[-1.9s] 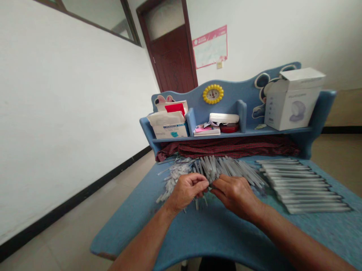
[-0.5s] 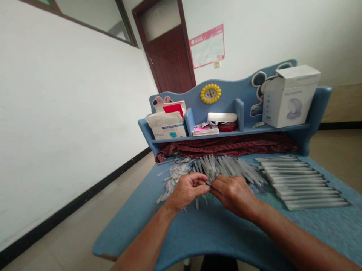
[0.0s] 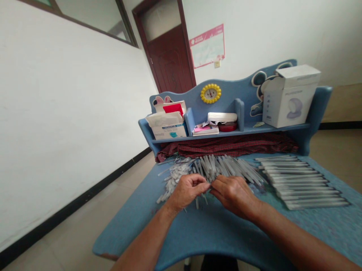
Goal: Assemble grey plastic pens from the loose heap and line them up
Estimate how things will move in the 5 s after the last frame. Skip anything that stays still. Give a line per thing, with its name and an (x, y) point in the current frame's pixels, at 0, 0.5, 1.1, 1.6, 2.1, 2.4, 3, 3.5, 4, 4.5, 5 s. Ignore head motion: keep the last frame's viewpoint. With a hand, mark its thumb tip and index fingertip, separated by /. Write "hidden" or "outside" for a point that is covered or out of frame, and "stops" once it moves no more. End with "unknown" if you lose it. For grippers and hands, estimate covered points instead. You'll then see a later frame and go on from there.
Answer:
grey plastic pen: (211, 185) (210, 185) (210, 187) (210, 187) (210, 189) (210, 186) (223, 170) (226, 167) (227, 168) (226, 170) (225, 171)
left hand: (209, 186)/(208, 188) (209, 184)/(207, 191) (210, 187)/(208, 194) (209, 187)/(208, 194) (208, 192)/(209, 193) (202, 181)/(201, 183) (191, 176)/(192, 177) (193, 180)/(196, 180) (187, 178)/(189, 179) (180, 191)/(182, 193) (177, 199)/(183, 197)
right hand: (212, 188)/(216, 192) (212, 188)/(216, 192) (213, 190)/(216, 193) (212, 191)/(216, 194) (209, 192)/(214, 195) (215, 190)/(218, 193) (220, 168)/(225, 177) (224, 166)/(229, 175) (225, 167)/(228, 173) (225, 171)/(226, 170) (223, 173)/(223, 172)

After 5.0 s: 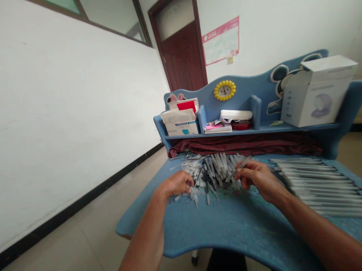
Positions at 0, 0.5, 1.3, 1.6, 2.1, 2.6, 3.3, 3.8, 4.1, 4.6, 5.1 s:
grey plastic pen: (239, 168) (239, 168) (231, 175) (235, 174) (237, 172) (235, 173) (229, 168) (231, 170) (285, 163) hidden hidden
left hand: (189, 191)/(195, 190) (194, 189)/(192, 190) (209, 186)/(208, 187) (212, 184)/(212, 185) (214, 182)/(214, 183) (215, 181)/(214, 184) (212, 175)/(212, 177) (215, 175)/(214, 182) (215, 176)/(213, 181) (214, 176)/(212, 181) (204, 180)/(202, 183)
right hand: (237, 170)/(236, 169) (236, 171)/(236, 169) (230, 178)/(230, 173) (232, 173)/(232, 173) (231, 173)/(232, 175) (229, 173)/(231, 173) (233, 164)/(234, 160) (237, 175)/(230, 174) (284, 166)/(280, 170) (315, 174)/(306, 173) (267, 179)/(265, 180)

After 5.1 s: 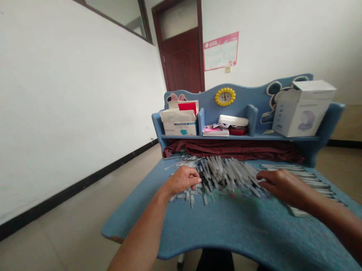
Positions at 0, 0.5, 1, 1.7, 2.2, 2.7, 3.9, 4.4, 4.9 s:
left hand: (202, 181)/(200, 183) (193, 180)/(193, 182) (194, 187)/(198, 184) (197, 187)/(197, 182) (195, 187)/(197, 182) (194, 183)/(196, 181) (214, 208)/(215, 202) (214, 193)/(212, 189) (222, 194)/(221, 192)
right hand: (261, 182)/(259, 183) (224, 199)/(226, 207) (226, 201)/(228, 208) (226, 201)/(227, 207) (226, 202)/(227, 207) (227, 202)/(227, 207) (228, 195)/(222, 198) (237, 188)/(232, 191) (236, 187)/(233, 191)

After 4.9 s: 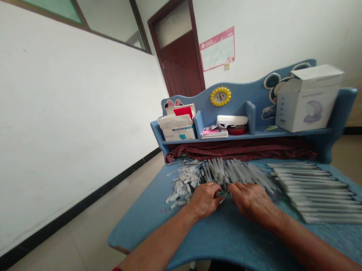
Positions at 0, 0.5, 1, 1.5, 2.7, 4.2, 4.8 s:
left hand: (223, 200)/(222, 198) (210, 183)/(211, 184) (211, 179)/(216, 180) (212, 176)/(215, 179) (226, 186)/(228, 186) (213, 191)/(213, 189) (213, 185)/(214, 185)
right hand: (237, 192)/(234, 197) (237, 192)/(233, 196) (238, 189)/(234, 194) (237, 189)/(232, 191) (235, 175)/(232, 175) (227, 191)/(235, 199) (225, 193)/(233, 200)

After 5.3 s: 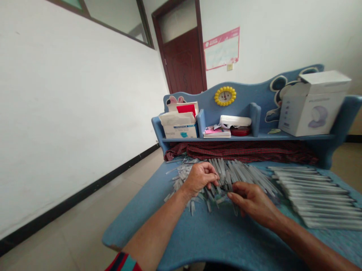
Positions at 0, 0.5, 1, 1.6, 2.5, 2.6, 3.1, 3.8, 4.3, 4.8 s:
left hand: (219, 178)/(217, 176) (220, 172)/(221, 172) (222, 176)/(225, 172) (221, 174)/(226, 173) (219, 180)/(218, 176) (219, 180)/(218, 177) (219, 181)/(218, 179) (218, 180)/(218, 179) (219, 178)/(218, 178) (218, 175)/(220, 176)
right hand: (228, 195)/(236, 201) (229, 197)/(236, 203) (229, 198)/(234, 205) (229, 199)/(236, 206) (230, 202)/(239, 210) (230, 203)/(239, 211) (229, 204)/(239, 211) (228, 203)/(236, 214) (228, 200)/(238, 211) (227, 199)/(238, 211)

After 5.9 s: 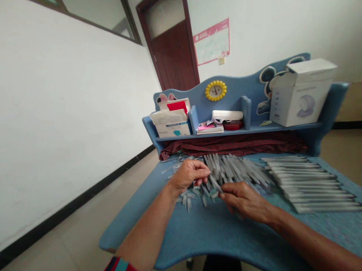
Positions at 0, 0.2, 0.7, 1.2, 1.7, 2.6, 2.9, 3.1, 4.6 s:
grey plastic pen barrel: (223, 193) (223, 193) (223, 193) (223, 193) (223, 192) (223, 193) (223, 192) (223, 193) (227, 187)
right hand: (221, 195)/(231, 207) (221, 195)/(230, 206) (222, 195)/(230, 205) (221, 194)/(230, 205) (222, 195)/(231, 205) (221, 195)/(231, 206) (221, 194)/(231, 205) (220, 195)/(230, 206) (222, 186)/(230, 199)

